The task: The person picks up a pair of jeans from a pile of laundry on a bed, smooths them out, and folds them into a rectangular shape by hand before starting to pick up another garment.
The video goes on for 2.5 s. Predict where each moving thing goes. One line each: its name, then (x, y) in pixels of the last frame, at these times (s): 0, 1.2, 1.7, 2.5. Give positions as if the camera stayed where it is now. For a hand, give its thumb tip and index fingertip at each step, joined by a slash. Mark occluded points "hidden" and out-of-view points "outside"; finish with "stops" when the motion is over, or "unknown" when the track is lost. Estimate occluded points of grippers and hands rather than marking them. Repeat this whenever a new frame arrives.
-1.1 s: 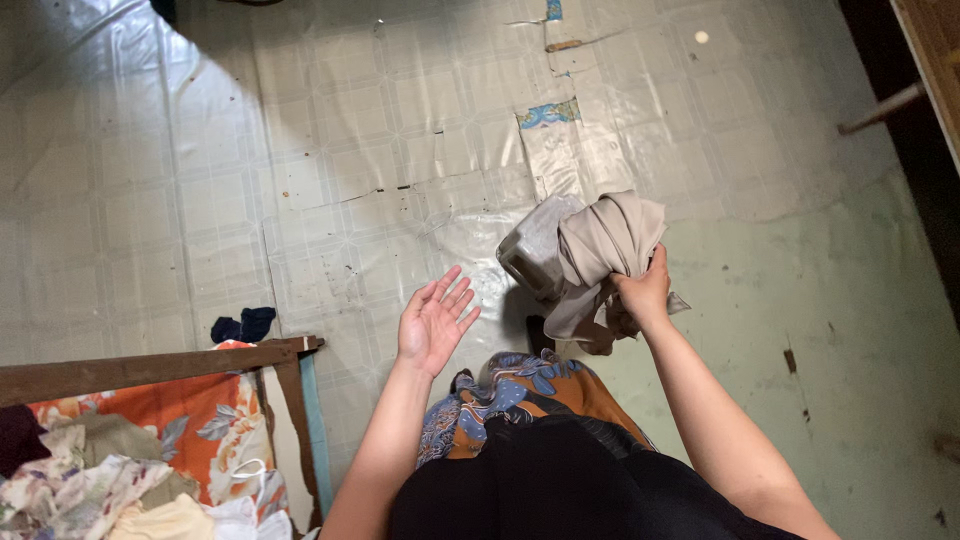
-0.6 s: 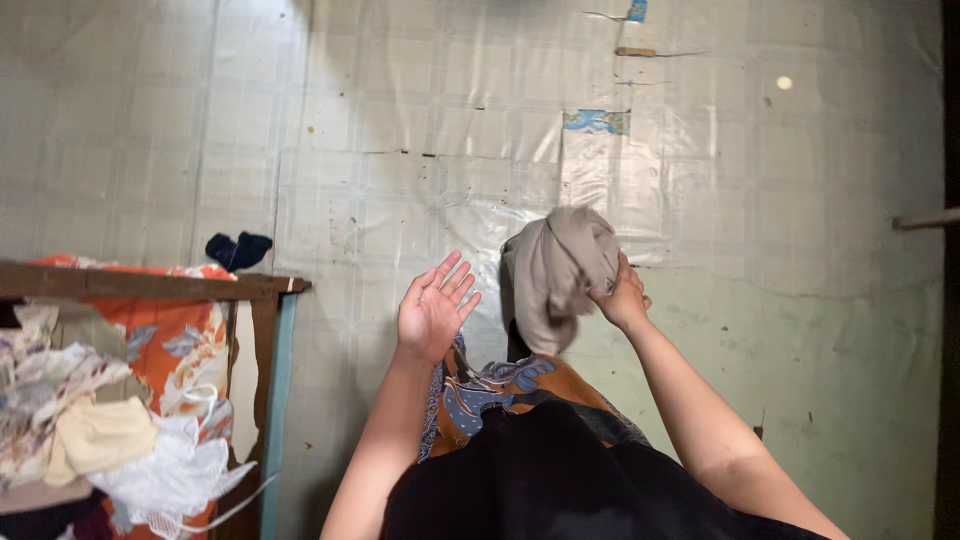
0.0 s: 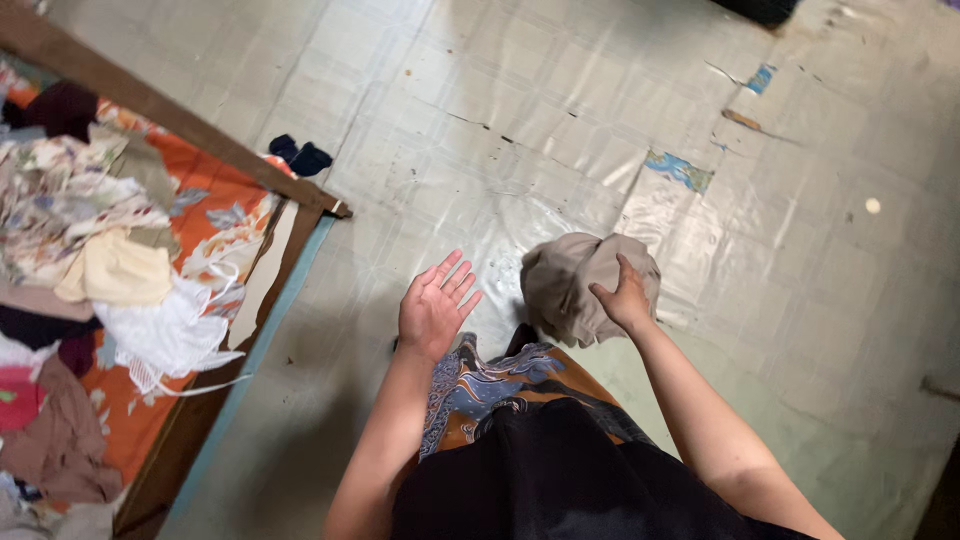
beige cloth garment: (585, 285) (516, 364) hidden hidden
left hand: (431, 270)/(459, 253) (185, 469)/(209, 420) outside/(144, 518) outside/(61, 517)
right hand: (592, 288)/(622, 253) (404, 298)/(404, 251) (330, 341)/(321, 298) (200, 353)/(185, 322)

